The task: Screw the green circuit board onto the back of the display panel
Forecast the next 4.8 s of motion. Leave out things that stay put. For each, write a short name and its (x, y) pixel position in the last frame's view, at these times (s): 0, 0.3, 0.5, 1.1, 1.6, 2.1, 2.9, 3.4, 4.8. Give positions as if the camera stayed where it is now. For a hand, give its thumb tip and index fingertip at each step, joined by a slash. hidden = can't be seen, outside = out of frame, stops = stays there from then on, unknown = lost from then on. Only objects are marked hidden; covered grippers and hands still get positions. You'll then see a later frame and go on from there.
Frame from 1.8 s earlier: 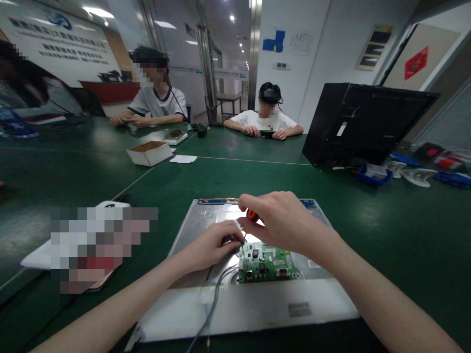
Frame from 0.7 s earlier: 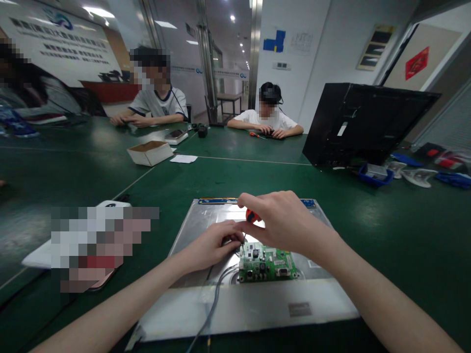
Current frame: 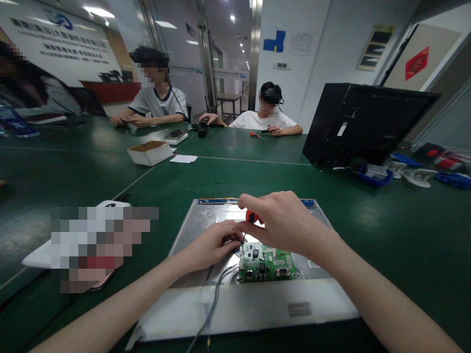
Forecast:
right hand: (237, 224)/(245, 215) (246, 220)/(242, 212) (244, 224)/(241, 215) (246, 224)/(242, 214) (244, 221)/(240, 217) (235, 222)/(244, 219) (238, 221)/(244, 220) (242, 223)/(241, 215) (246, 221)/(241, 214)

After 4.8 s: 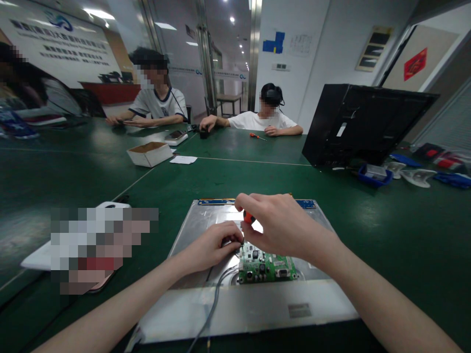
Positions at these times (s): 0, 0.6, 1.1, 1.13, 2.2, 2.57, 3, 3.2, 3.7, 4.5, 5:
right hand: (246, 222)/(241, 215) (245, 223)/(238, 211) (244, 221)/(240, 214) (245, 222)/(240, 214) (237, 224)/(242, 216) (246, 220)/(242, 215) (236, 223)/(243, 216) stops

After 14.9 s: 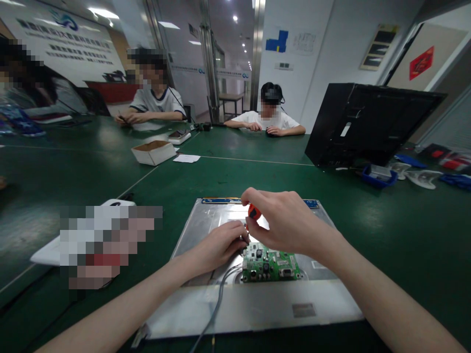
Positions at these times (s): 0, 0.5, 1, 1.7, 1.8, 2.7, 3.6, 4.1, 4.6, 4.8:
orange and black screwdriver: (253, 215) (254, 214) (255, 212) (255, 213) (255, 213) (254, 213) (263, 206) (263, 206) (276, 198) (276, 200)
right hand: (252, 220)/(245, 210) (250, 218)/(246, 209) (248, 217)/(247, 208) (246, 218)/(246, 208) (246, 218)/(246, 209) (243, 218)/(246, 206) (251, 208)/(255, 195) (251, 209)/(255, 197) (264, 200)/(270, 190) (265, 201)/(271, 192)

